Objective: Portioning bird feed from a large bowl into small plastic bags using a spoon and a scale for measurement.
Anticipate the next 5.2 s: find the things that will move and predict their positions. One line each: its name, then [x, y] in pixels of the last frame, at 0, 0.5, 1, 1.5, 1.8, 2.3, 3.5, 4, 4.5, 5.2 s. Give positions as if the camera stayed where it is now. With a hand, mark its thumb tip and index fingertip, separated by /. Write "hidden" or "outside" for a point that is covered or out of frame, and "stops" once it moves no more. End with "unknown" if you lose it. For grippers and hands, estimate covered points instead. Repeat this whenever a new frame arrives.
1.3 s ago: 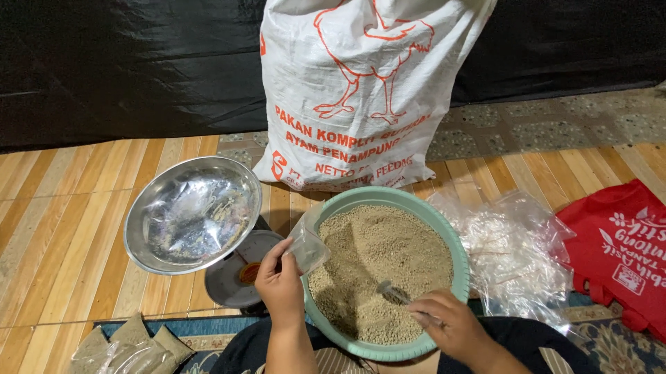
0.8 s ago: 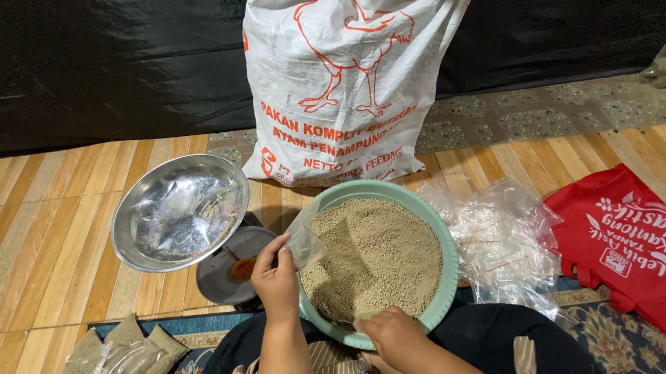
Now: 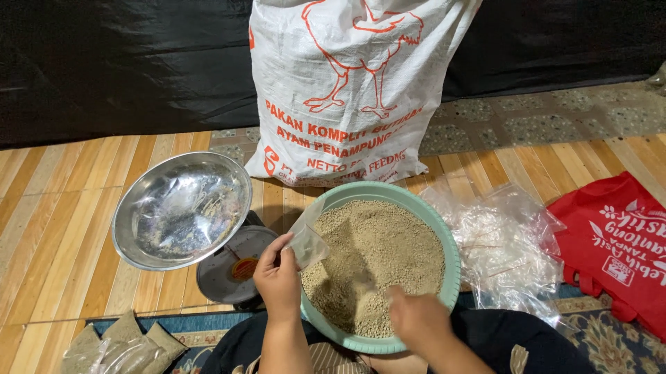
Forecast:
metal spoon: [377, 289] [383, 295] [389, 302] [391, 298] [405, 272] [372, 291] [410, 274] [387, 284] [410, 255] [395, 290]
small clear plastic bag: [306, 239] [305, 239] [307, 238] [307, 239] [309, 238] [310, 240] [327, 255] [334, 260] [333, 256] [332, 272]
left hand: [288, 250]/[290, 235] [288, 251]/[290, 236] [288, 251]/[290, 236] [288, 252]/[290, 237] [289, 250]/[291, 236] [290, 252]/[292, 237] [316, 263]/[316, 249] [318, 263]/[320, 256] [314, 262]/[316, 256] [314, 279]/[314, 271]
right hand: [393, 303]/[394, 304] [361, 287]/[368, 292] [411, 313]/[412, 314] [409, 310]/[401, 305] [423, 286]/[419, 280] [385, 300]/[385, 298] [440, 284]/[429, 280] [404, 294]/[399, 295] [434, 268]/[428, 266] [413, 301]/[415, 300]

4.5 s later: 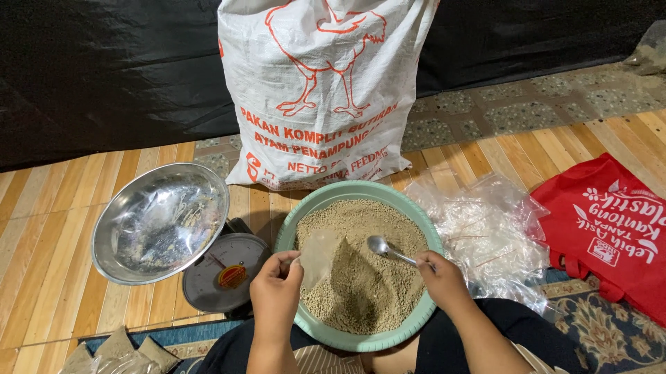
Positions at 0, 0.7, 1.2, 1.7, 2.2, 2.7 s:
metal spoon: [396, 253] [382, 289] [405, 258] [398, 254] [401, 256] [418, 263]
small clear plastic bag: [316, 258] [316, 274] [310, 260] [322, 257] [322, 261] [328, 258]
left hand: [298, 265]/[299, 259] [298, 281]/[298, 274] [296, 274]/[294, 266] [318, 269]/[318, 255] [317, 271]/[318, 257] [332, 269]/[333, 254]
right hand: [420, 265]/[414, 264] [400, 299]/[402, 298] [434, 270]/[430, 258] [413, 264]/[406, 254] [426, 256]/[414, 251] [445, 260]/[432, 256]

